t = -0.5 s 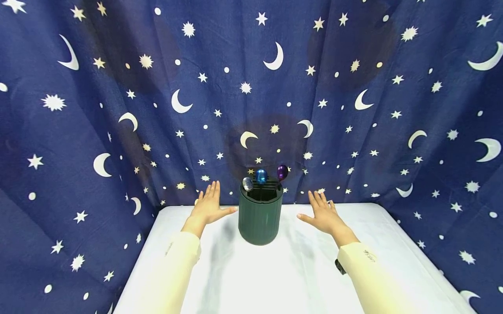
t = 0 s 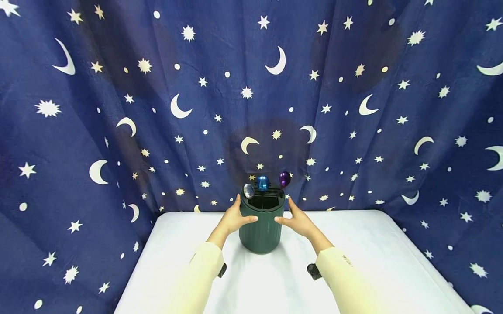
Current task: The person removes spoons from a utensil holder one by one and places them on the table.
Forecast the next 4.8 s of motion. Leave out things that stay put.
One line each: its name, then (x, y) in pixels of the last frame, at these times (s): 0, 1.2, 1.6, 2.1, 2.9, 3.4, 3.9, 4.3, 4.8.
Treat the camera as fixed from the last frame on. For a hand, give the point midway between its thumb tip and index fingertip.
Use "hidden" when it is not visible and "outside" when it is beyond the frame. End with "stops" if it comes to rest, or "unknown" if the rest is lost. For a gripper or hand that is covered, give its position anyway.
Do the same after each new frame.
dark green utensil holder: (261, 223) (262, 239) stops
purple metal spoon: (284, 181) (284, 181) (284, 181) (284, 181) (282, 196) (280, 192) (289, 171) (322, 161) (326, 206)
left hand: (254, 207) (253, 220) stops
right hand: (291, 209) (288, 224) (289, 225) (306, 192) (297, 195) (296, 191) (311, 159) (342, 144) (342, 189)

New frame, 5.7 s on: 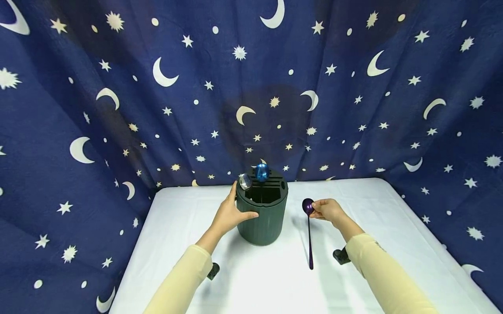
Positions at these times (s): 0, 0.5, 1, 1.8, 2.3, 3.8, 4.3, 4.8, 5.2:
purple metal spoon: (309, 229) (307, 244) (308, 253) stops
blue metal spoon: (262, 173) (262, 173) (262, 173) (262, 173) (262, 173) (260, 173) (264, 164) (274, 145) (301, 130)
right hand: (321, 207) (315, 221) (315, 229) (323, 219) (322, 173) (273, 170) (277, 160) (291, 133) (321, 113)

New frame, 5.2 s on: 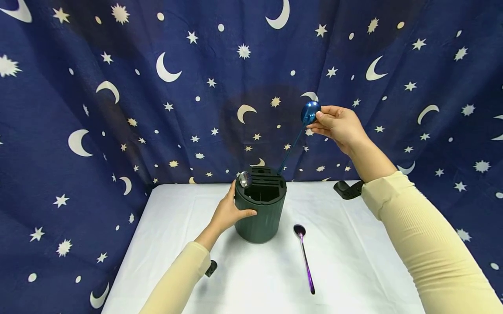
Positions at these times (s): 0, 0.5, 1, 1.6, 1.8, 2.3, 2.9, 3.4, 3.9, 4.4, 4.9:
blue metal spoon: (302, 130) (327, 156) (332, 182) (327, 209) (325, 215) (321, 226) (321, 236) (322, 245) (323, 248) stops
right hand: (323, 114) (349, 135) (350, 161) (337, 188) (336, 195) (330, 205) (328, 216) (328, 225) (331, 228) (337, 200) (326, 162)

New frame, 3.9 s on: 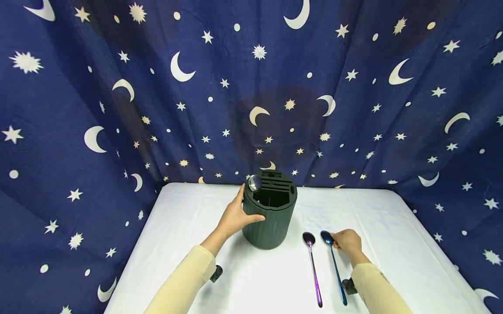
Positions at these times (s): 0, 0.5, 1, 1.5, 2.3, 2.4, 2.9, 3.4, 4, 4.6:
silver metal spoon: (255, 183) (255, 183) (255, 183) (255, 183) (255, 184) (255, 184) (254, 187) (265, 179) (295, 147) (348, 157)
right hand: (343, 239) (351, 210) (341, 170) (308, 161) (270, 179) (268, 180) (267, 184) (280, 170) (316, 130) (370, 139)

